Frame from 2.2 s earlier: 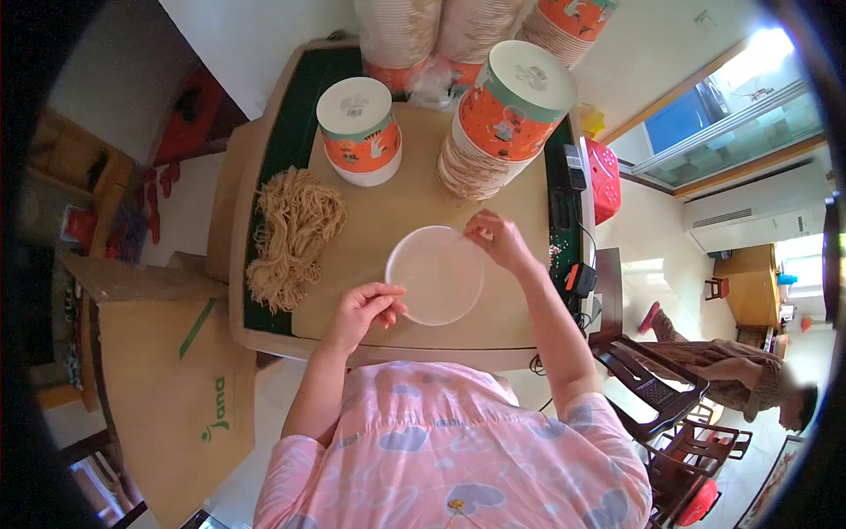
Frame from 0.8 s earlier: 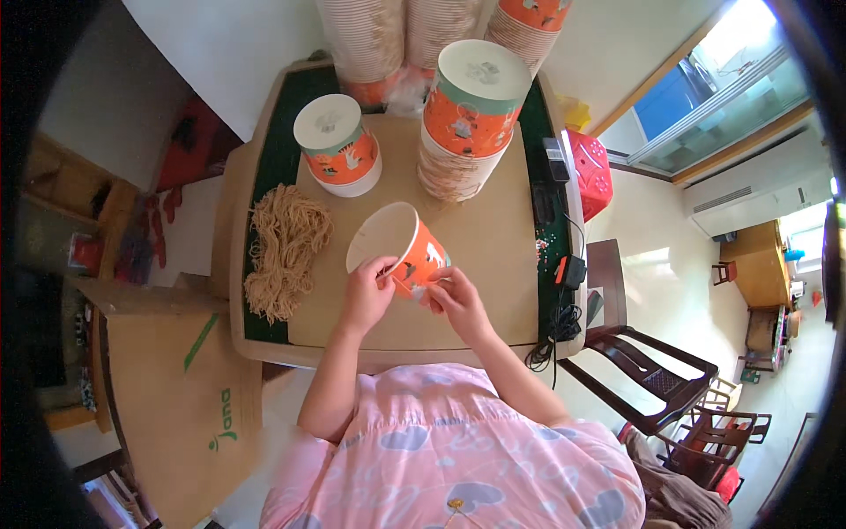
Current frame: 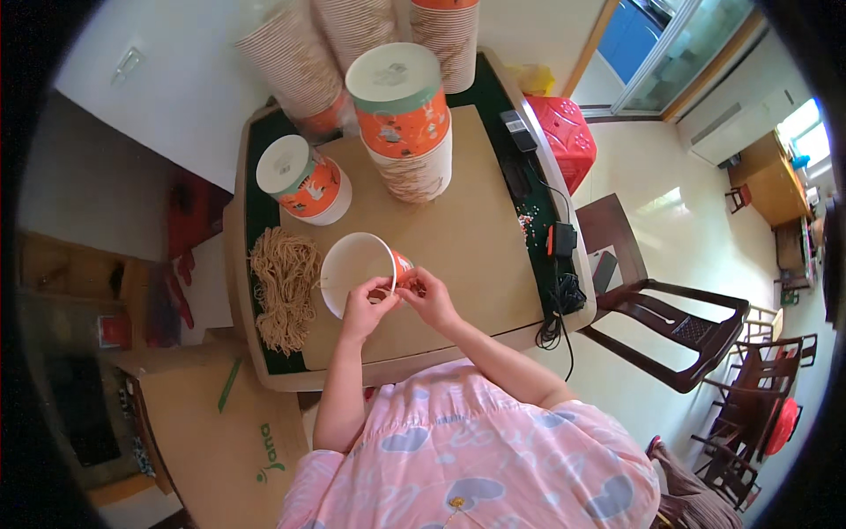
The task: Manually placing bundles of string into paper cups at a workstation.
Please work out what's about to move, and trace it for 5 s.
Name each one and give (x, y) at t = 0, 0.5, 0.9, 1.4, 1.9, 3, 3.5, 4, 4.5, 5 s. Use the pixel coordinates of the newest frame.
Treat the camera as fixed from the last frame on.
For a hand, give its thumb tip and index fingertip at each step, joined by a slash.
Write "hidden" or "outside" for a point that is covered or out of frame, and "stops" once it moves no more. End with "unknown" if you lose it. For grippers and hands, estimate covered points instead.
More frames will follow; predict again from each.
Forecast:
piece of tan string: (354, 282) (362, 275) (362, 274) (413, 310) (377, 296) (371, 291) (372, 290) (370, 285) (419, 293) (364, 272)
left hand: (395, 297)/(395, 283) (397, 290)/(398, 282) (405, 291)/(405, 283) (406, 319)/(400, 306) (431, 330)/(435, 311) (412, 305)/(413, 305) (419, 303)/(419, 304) (414, 297)/(405, 310) (407, 298)/(404, 277) (393, 293)/(398, 275)
right hand: (399, 290)/(403, 284) (405, 287)/(407, 278) (411, 287)/(414, 284) (456, 281)/(438, 272) (449, 293)/(431, 278) (423, 309)/(422, 306) (425, 309)/(425, 310) (421, 307)/(422, 306) (424, 294)/(426, 297) (410, 285)/(414, 283)

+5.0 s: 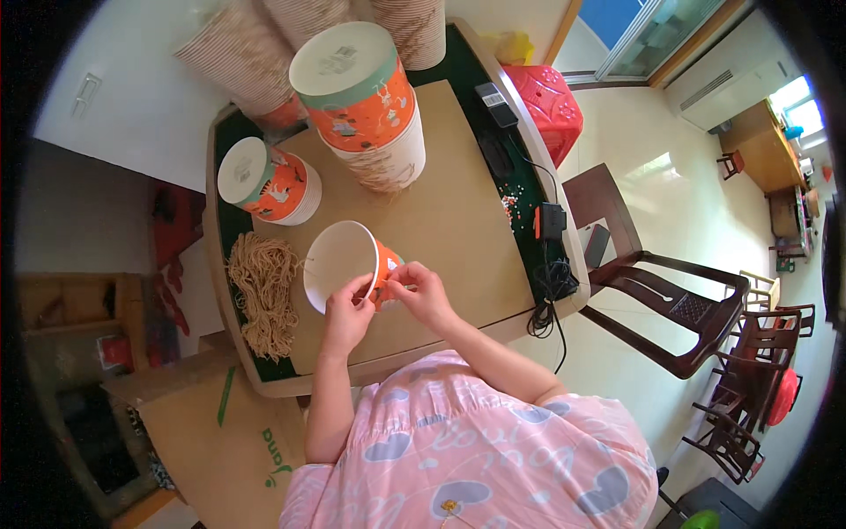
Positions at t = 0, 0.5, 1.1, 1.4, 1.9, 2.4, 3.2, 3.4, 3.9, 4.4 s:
orange and green paper cup: (350, 267) (353, 272) (375, 289) (377, 288) (378, 289) (381, 294) (381, 293) (385, 292) (387, 297) (383, 301)
piece of tan string: (338, 275) (346, 285) (367, 312) (371, 312) (372, 311) (366, 316) (371, 320) (374, 319) (375, 325) (371, 330)
left hand: (370, 295)/(374, 275) (393, 301)/(397, 278) (416, 285)/(418, 283) (420, 286)/(422, 285) (421, 285)/(421, 284) (413, 284)/(411, 285) (422, 285)/(423, 288) (420, 285)/(421, 288) (415, 289)/(415, 292) (417, 274)/(425, 280)
right hand: (388, 284)/(393, 282) (401, 285)/(405, 282) (433, 284)/(432, 281) (437, 283)/(436, 282) (438, 282)/(437, 279) (436, 287)/(432, 273) (424, 296)/(414, 276) (425, 295)/(417, 278) (427, 298)/(421, 287) (424, 299)/(421, 294)

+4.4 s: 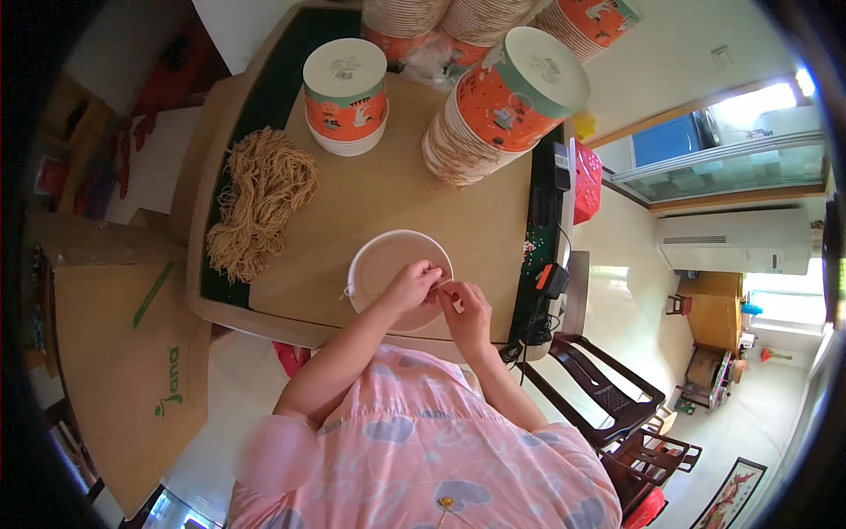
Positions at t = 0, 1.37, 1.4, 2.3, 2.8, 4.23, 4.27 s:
orange and green paper cup: (400, 279) (398, 283) (399, 283) (384, 286) stops
left hand: (440, 269)/(441, 277) (433, 281)/(433, 296) (433, 282)/(433, 298) (432, 299)/(431, 297) stops

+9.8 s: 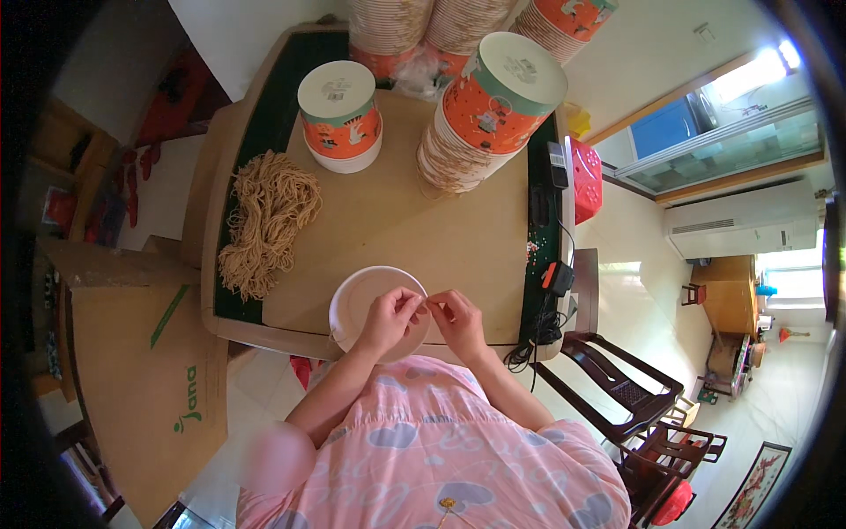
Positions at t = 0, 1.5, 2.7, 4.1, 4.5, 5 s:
orange and green paper cup: (379, 313) (391, 305) (509, 79) (503, 91) stops
orange and green paper cup: (338, 111) (338, 111) (338, 111) (347, 118) (346, 108) (353, 205)
left hand: (415, 298)/(418, 305) (356, 268)/(358, 267) (356, 278)/(355, 260) (302, 138)/(306, 139) (299, 127)/(302, 127) (290, 203)/(288, 197)
right hand: (430, 308)/(432, 302) (415, 271)/(412, 274) (517, 78)/(531, 50) (391, 134)/(387, 138) (390, 125)/(387, 131) (409, 244)/(407, 233)

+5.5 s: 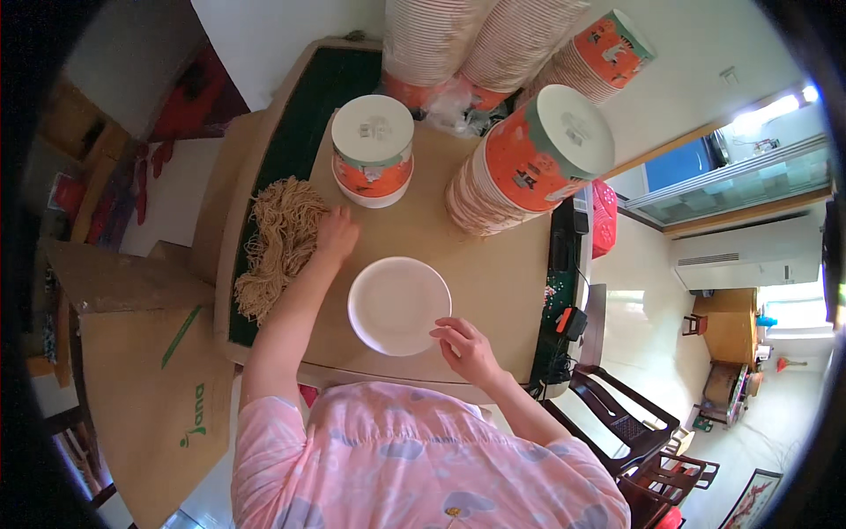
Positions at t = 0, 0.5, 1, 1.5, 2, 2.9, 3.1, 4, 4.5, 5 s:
piece of tan string: hidden (345, 346) (425, 383) (458, 360) (464, 349) (455, 338) (432, 363) (430, 361) (426, 362) (434, 356)
left hand: (348, 229)/(347, 228) (384, 369)/(382, 368) (415, 386)/(414, 382) (456, 358)/(457, 358) (456, 352)/(463, 340) (455, 338)/(445, 343) (440, 313)/(440, 312) (442, 311)/(442, 308) (435, 303)/(435, 306) (430, 300)/(430, 298)
right hand: (444, 341)/(439, 336) (420, 373)/(413, 370) (459, 360)/(452, 363) (462, 366)/(467, 340) (467, 352)/(467, 354) (458, 343)/(459, 342) (460, 319)/(459, 319) (454, 310)/(452, 308) stops

